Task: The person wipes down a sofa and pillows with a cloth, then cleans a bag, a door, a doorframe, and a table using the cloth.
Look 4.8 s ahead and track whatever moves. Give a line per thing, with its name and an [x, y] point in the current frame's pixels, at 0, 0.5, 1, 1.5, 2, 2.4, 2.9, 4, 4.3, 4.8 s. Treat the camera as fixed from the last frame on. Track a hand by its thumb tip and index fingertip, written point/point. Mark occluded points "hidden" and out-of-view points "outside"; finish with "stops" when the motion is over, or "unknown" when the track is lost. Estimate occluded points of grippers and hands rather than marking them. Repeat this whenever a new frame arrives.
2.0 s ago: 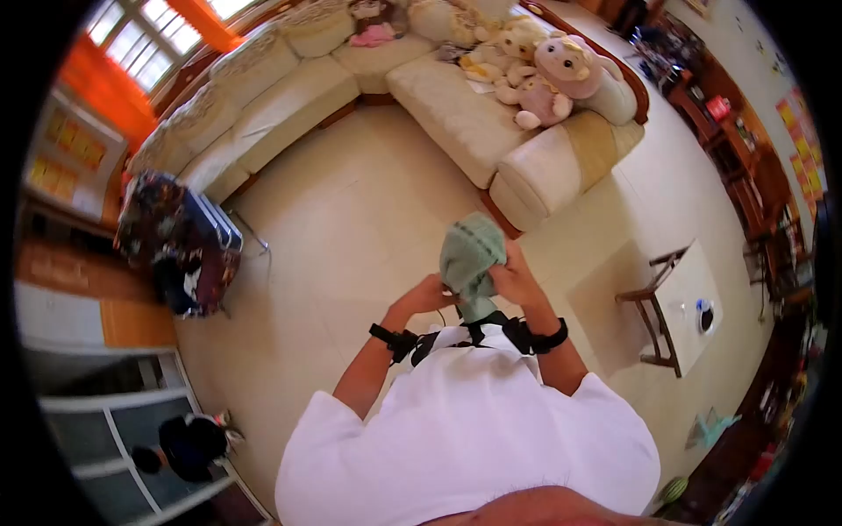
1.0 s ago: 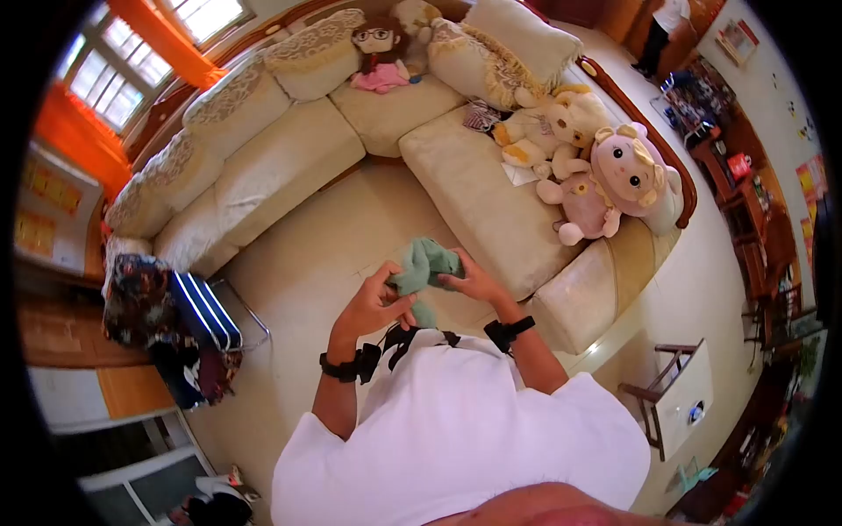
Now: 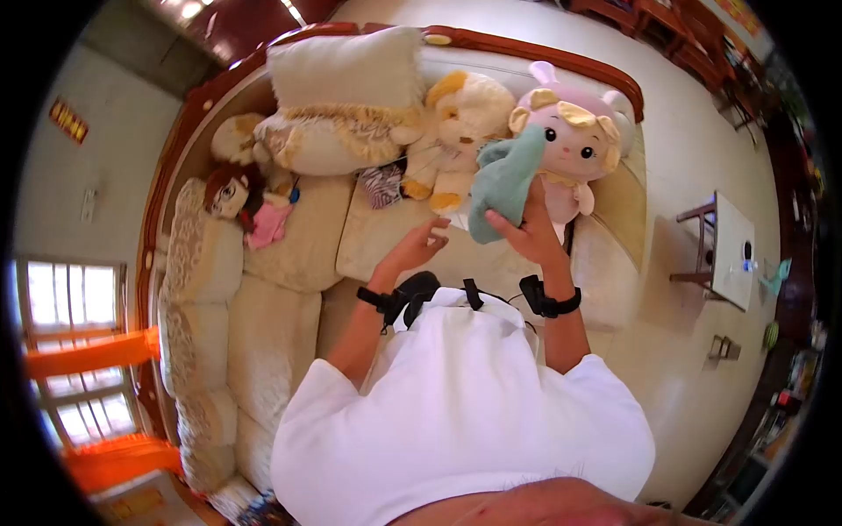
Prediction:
green cleaning cloth: [501, 187] [514, 96] [536, 53] [539, 43] [523, 50] [564, 59] [567, 55] [571, 57] [599, 66] [604, 72]
left hand: [444, 242]/[448, 219] [462, 86]/[457, 77] [491, 70]/[482, 63] [500, 57]/[497, 55] [499, 58]/[494, 56] [499, 60]/[494, 58] [522, 32]/[516, 32] [530, 51]/[532, 41] [530, 51]/[531, 41] [523, 44]/[518, 37]
right hand: [492, 212]/[496, 186] [514, 108]/[535, 86] [523, 66]/[536, 57] [537, 41]/[541, 26] [515, 53]/[519, 43] [557, 58]/[562, 47] [559, 52]/[567, 48] [562, 41]/[569, 47] [594, 52]/[602, 62] [602, 55]/[608, 64]

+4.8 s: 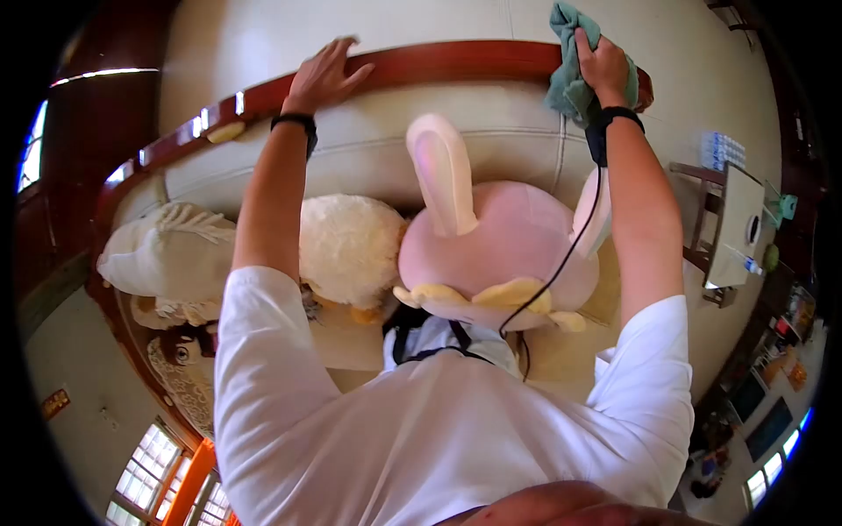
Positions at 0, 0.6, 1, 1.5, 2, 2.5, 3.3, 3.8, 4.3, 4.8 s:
green cleaning cloth: [580, 70] [582, 67] [426, 67] [320, 89] [317, 87] [316, 90] [295, 103] [278, 114] [295, 104] [310, 102]
left hand: [367, 71]/[353, 50] [264, 76]/[263, 80] [260, 77]/[258, 84] [255, 79]/[253, 72] [218, 106]/[220, 98] [216, 111]/[215, 107] [114, 169]/[130, 150] [83, 342]/[84, 317] [136, 263]/[125, 256] [147, 245]/[139, 238]
right hand: [577, 32]/[588, 42] [578, 30]/[594, 45] [372, 50]/[412, 55] [264, 90]/[285, 77] [256, 89]/[281, 79] [259, 89]/[282, 79] [262, 86]/[288, 75] [244, 99]/[278, 85] [254, 91]/[286, 78] [268, 77]/[305, 62]

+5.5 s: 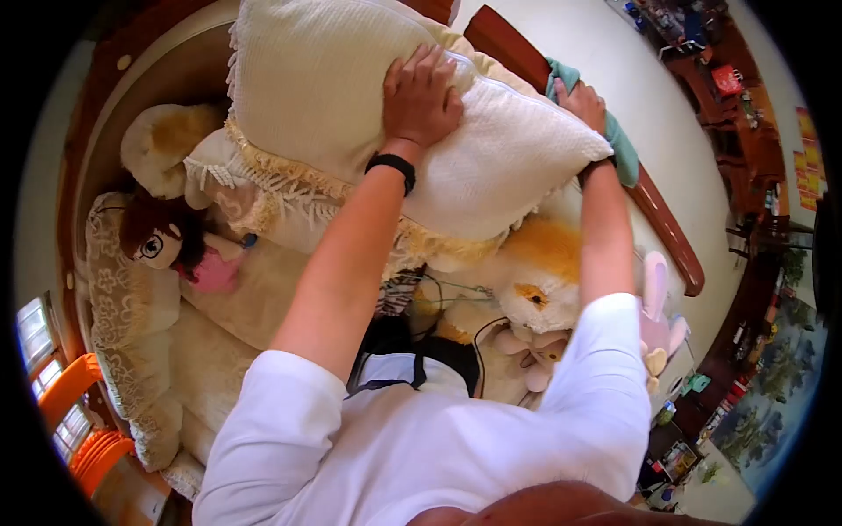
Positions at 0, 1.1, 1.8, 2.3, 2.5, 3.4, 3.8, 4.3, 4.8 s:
green cleaning cloth: [592, 116] [580, 148] [585, 211] [566, 271] [556, 279] [464, 228] [525, 237] [531, 232] [669, 210]
large cream fringed pillow: [401, 125] [385, 153] [402, 170] [427, 208] [421, 207] [375, 234] [388, 251] [429, 224] [413, 232]
left hand: [451, 88]/[452, 65] [421, 152]/[420, 125] [445, 159]/[444, 118] [319, 61]/[298, 45] [333, 86]/[321, 82] [300, 210]/[303, 180] [350, 221]/[336, 179] [494, 219]/[498, 205] [439, 215]/[430, 207]
right hand: [557, 82]/[574, 88] [571, 178]/[564, 144] [563, 228]/[562, 193] [553, 292]/[555, 264] [540, 302]/[545, 278] [488, 217]/[513, 184] [568, 242]/[548, 212] [573, 235]/[553, 210] [748, 196]/[731, 172]

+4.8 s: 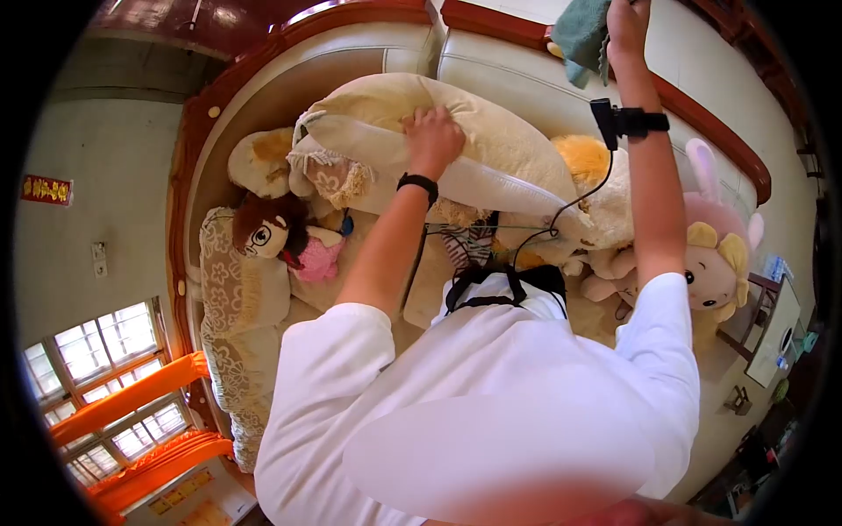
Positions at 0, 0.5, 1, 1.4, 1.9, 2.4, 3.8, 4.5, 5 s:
green cleaning cloth: [581, 36] [588, 44] [568, 39] [561, 46] [581, 55] [492, 29] [523, 41] [375, 87] [466, 163]
large cream fringed pillow: [441, 147] [437, 156] [441, 166] [460, 158] [430, 150] [419, 160] [440, 139] [433, 127] [433, 127]
left hand: [450, 126]/[444, 124] [439, 134]/[437, 131] [433, 137]/[430, 131] [430, 135]/[424, 125] [431, 128]/[427, 124] [438, 128]/[437, 123] [436, 119]/[434, 111] [414, 111]/[407, 82] [461, 189]/[476, 159]
right hand: outside [552, 31]/[563, 27] [536, 24]/[549, 24] [529, 26]/[547, 25] [555, 21]/[563, 27] [473, 7]/[488, 7] [501, 41]/[516, 21] [340, 112]/[346, 79] [460, 202]/[475, 184]

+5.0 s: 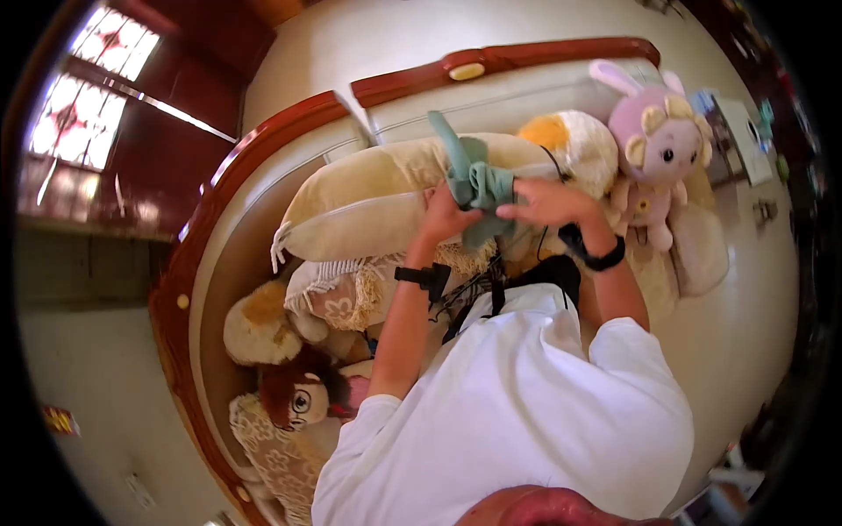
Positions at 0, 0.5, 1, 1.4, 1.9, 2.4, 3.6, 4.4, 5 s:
green cleaning cloth: [478, 187] [475, 201] [468, 180] [369, 75] [415, 83] [329, 45] [261, 124] [243, 137] [283, 88]
large cream fringed pillow: [401, 197] [401, 197] [401, 197] [416, 193] [430, 180] [414, 192] [414, 180] [410, 183] [399, 168]
left hand: [484, 216]/[479, 182] [468, 218]/[468, 202] [461, 188]/[458, 172] [372, 80]/[358, 67] [402, 98]/[400, 77] [314, 36]/[316, 38] [261, 121]/[249, 124] [253, 135]/[240, 142] [271, 93]/[268, 83]
right hand: [503, 214]/[499, 197] [538, 156]/[541, 157] [516, 178]/[521, 169] [421, 166]/[436, 161] [438, 140]/[443, 136] [437, 135]/[440, 131] [437, 131]/[440, 128] [437, 128]/[439, 129] [438, 121]/[440, 123]

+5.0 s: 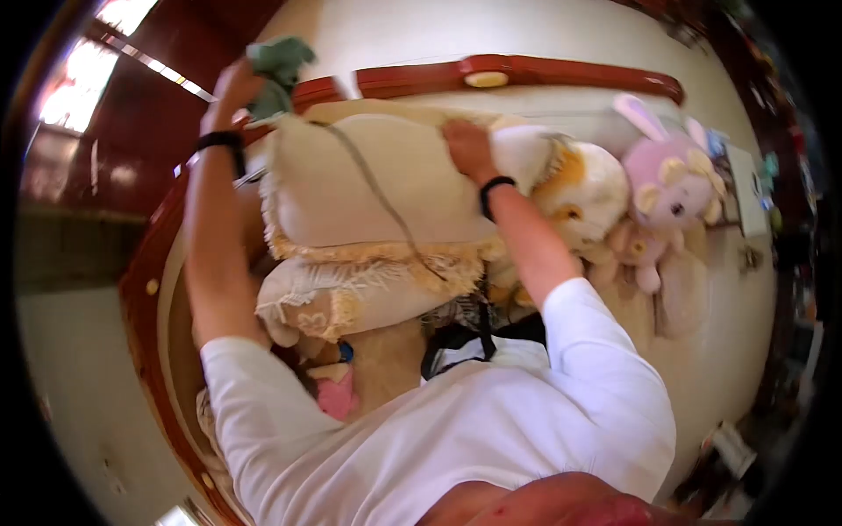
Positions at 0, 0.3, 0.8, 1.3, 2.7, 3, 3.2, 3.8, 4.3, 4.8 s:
green cleaning cloth: [276, 72] outside [508, 255] [497, 179] [483, 111] [501, 62] [492, 91] [552, 110] [522, 112] [443, 118]
large cream fringed pillow: [395, 178] [403, 206] [386, 204] [386, 204] [403, 211] [406, 218] [407, 236] [404, 242] [403, 235] [403, 225]
left hand: [262, 77]/[260, 64] outside [510, 259]/[503, 236] [461, 214]/[457, 182] [301, 233]/[291, 223] [321, 246]/[303, 233] [317, 255]/[301, 242] [308, 248]/[294, 236] [302, 252]/[286, 239] [294, 247]/[281, 233]
right hand: [448, 134]/[449, 137] [431, 176]/[445, 161] [480, 292]/[492, 249] [492, 195]/[492, 169] [500, 99]/[491, 90] [508, 96]/[505, 73] [522, 108]/[494, 83] [551, 125]/[547, 101] [533, 124]/[509, 95] [451, 126]/[428, 105]

